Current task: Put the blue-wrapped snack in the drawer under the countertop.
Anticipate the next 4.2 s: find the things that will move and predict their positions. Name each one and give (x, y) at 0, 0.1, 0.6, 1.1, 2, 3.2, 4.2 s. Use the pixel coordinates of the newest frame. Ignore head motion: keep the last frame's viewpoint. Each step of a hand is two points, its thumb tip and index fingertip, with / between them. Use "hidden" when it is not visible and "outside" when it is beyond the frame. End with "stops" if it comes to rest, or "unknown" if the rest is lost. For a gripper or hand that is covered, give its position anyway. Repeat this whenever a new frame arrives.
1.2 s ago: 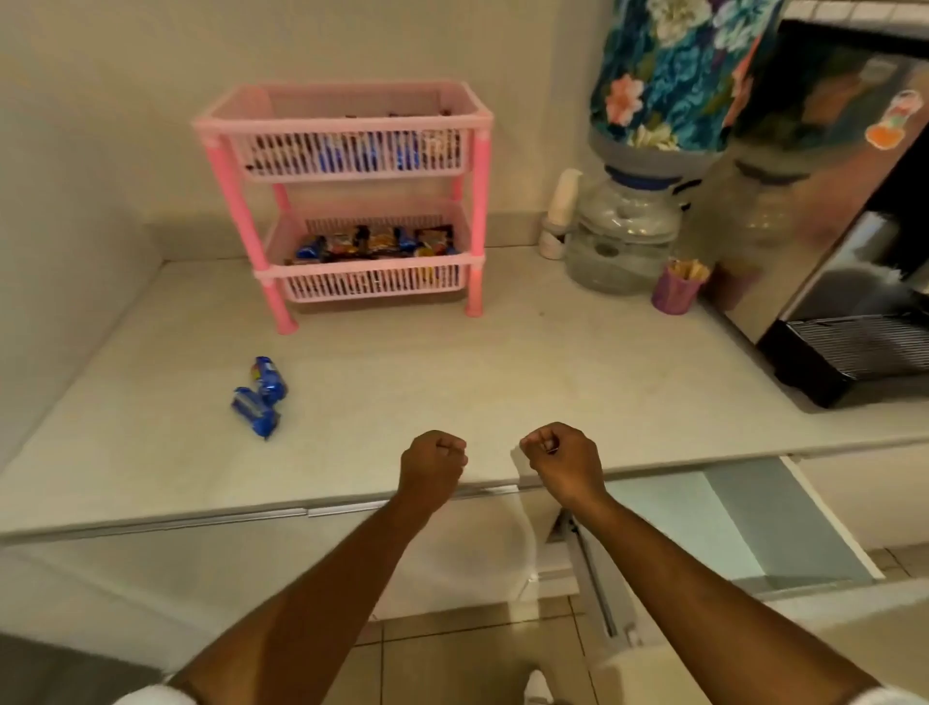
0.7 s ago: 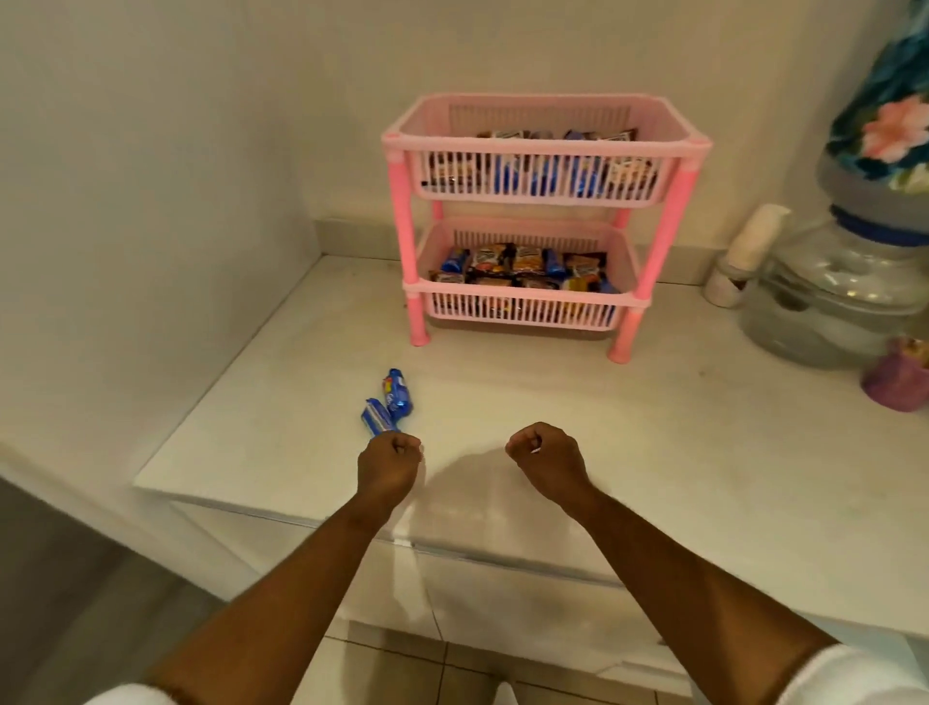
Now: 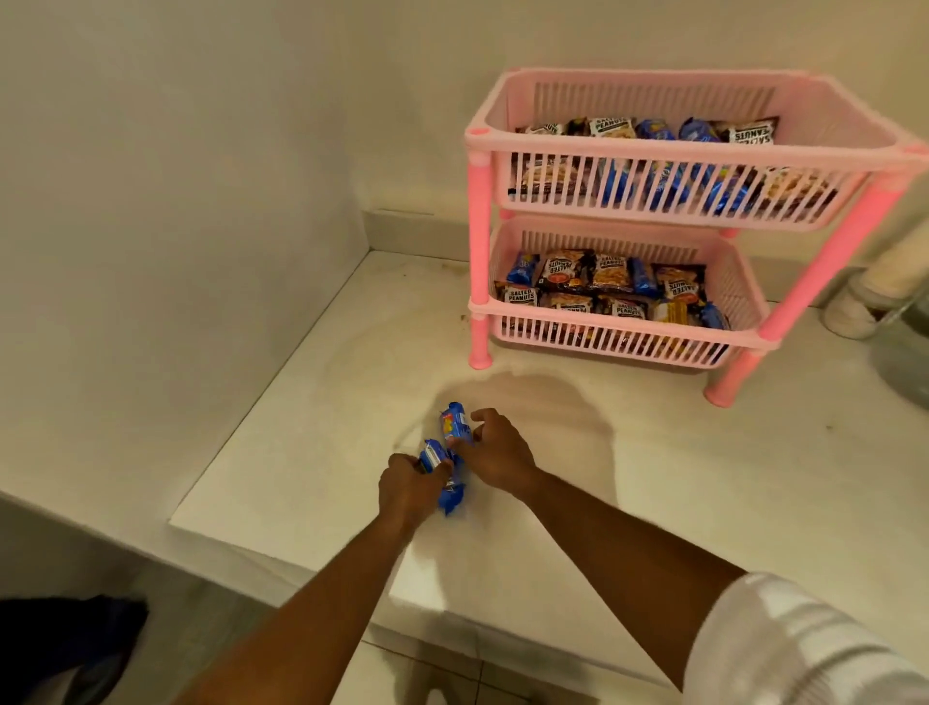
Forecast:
blue-wrapped snack: (443, 474) (443, 474) (475, 458) (664, 539) outside outside outside
blue-wrapped snack: (456, 426) (457, 424) (498, 437) (714, 545) outside outside outside
left hand: (448, 461)/(424, 472) (450, 462)/(426, 469) (482, 447)/(483, 457) (670, 536)/(687, 543) outside outside outside
right hand: (446, 438)/(473, 416) (440, 436)/(469, 416) (496, 426)/(513, 429) (719, 541)/(705, 535) outside outside outside

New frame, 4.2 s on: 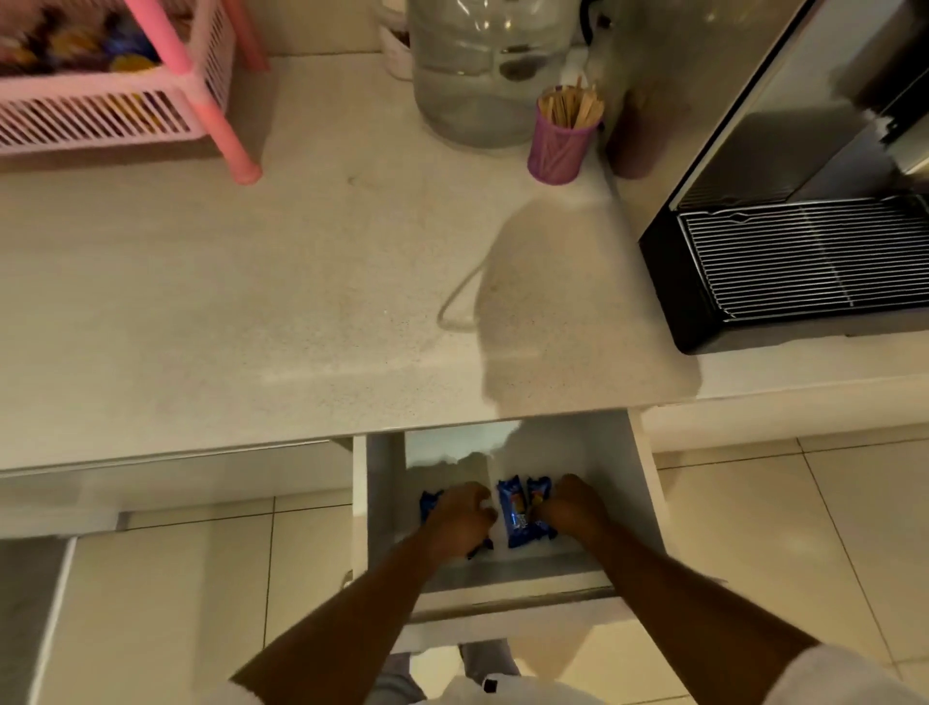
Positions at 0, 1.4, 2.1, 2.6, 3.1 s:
blue-wrapped snack: (539, 507) (506, 543) hidden hidden hidden
white drawer: (504, 520) (486, 539) (478, 469) (460, 454) (461, 448)
left hand: (486, 512)/(484, 503) (410, 622)/(420, 581) (387, 484)/(363, 398) (370, 445)/(367, 396) (369, 442)/(370, 397)
right hand: (529, 510)/(544, 509) (477, 615)/(474, 584) (456, 488)/(487, 422) (467, 432)/(495, 405) (469, 427)/(494, 401)

